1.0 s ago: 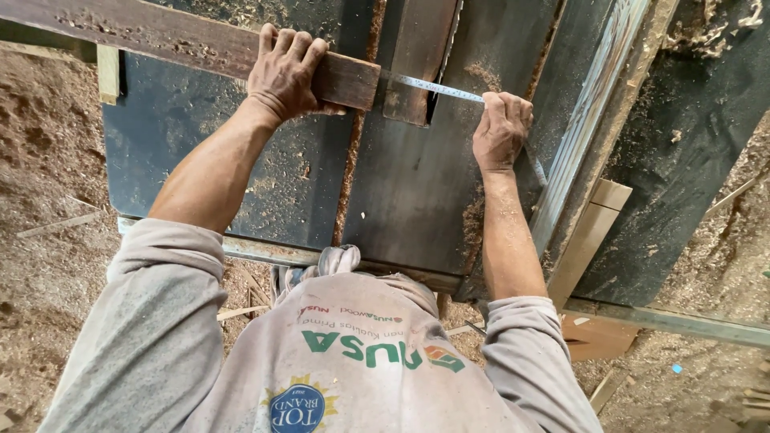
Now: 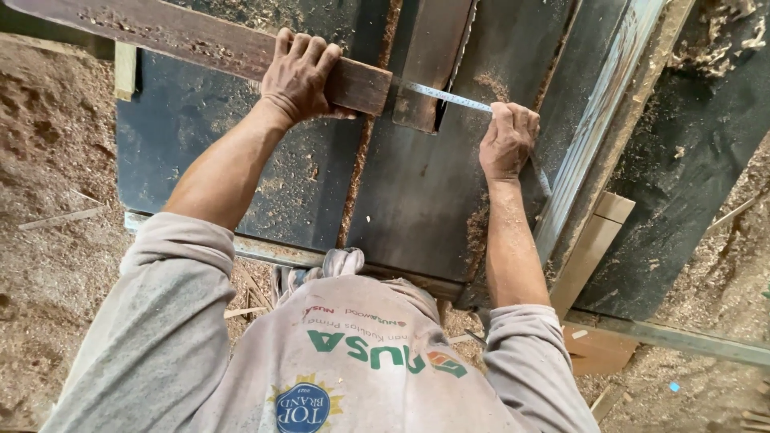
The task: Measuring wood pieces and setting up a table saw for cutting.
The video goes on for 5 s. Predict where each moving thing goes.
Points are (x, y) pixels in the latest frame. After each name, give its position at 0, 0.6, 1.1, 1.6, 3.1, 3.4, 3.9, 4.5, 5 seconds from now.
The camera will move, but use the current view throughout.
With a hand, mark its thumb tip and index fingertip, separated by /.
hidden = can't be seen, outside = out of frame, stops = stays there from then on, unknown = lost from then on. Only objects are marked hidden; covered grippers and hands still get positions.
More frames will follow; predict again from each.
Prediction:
metal ruler: (451, 97) (551, 108) (508, 127) (464, 146) (245, 217) stops
left hand: (352, 118)/(336, 51) (344, 116)/(333, 39) (300, 192)/(256, 159) (283, 208)/(250, 178) (162, 319)/(169, 319) (129, 310)/(131, 305) (23, 310)/(22, 306) (29, 265)/(21, 252) (31, 264)/(23, 252)
right hand: (499, 111)/(493, 106) (541, 176)/(550, 167) unknown

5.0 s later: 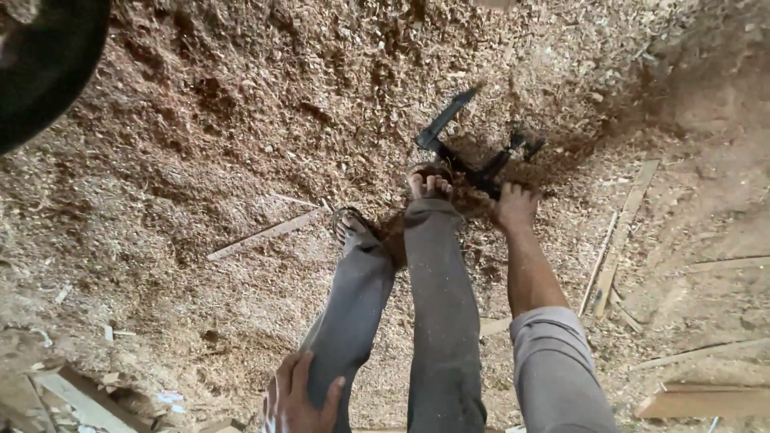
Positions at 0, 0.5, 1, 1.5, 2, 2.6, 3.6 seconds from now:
black F-clamp: (466, 168) (470, 212) outside hidden hidden hidden hidden
left hand: (342, 377)/(311, 351) (392, 367)/(365, 331) outside unknown
right hand: (489, 201)/(505, 190) (498, 287)/(507, 300) outside unknown

